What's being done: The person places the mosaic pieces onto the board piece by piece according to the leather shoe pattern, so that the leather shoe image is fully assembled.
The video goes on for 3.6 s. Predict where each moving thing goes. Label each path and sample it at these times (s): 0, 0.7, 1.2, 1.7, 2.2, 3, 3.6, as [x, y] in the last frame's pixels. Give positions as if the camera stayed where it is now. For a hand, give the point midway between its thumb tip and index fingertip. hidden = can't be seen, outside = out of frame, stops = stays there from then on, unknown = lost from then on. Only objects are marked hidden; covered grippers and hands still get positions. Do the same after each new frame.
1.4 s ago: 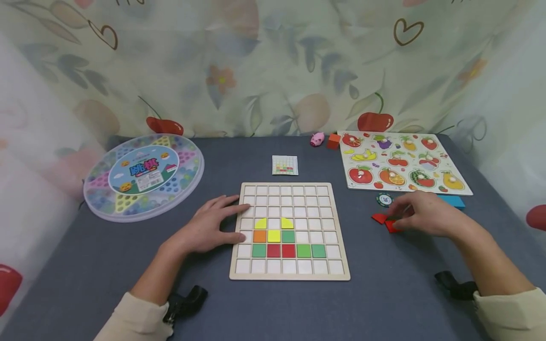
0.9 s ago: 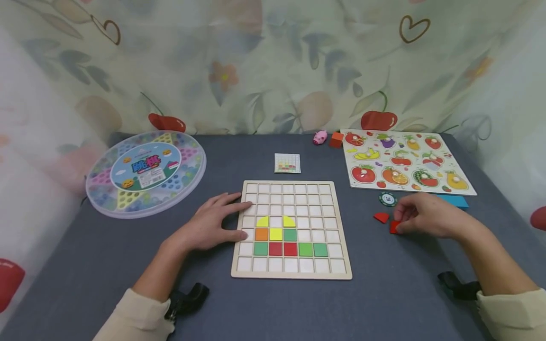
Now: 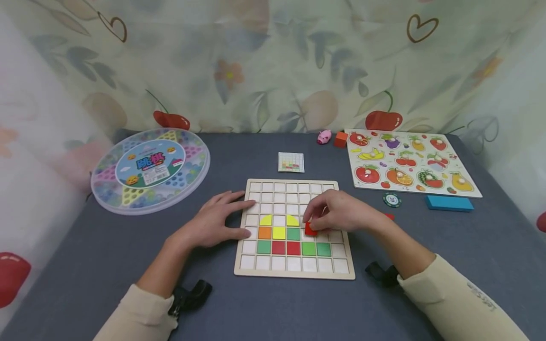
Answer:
red triangular mosaic tile: [390, 216] [390, 216] [390, 216] [390, 216] [384, 217] [323, 228] [321, 234]
right hand: [307, 223] [304, 230] [335, 213] [372, 214] [375, 217] [320, 224] [316, 230]

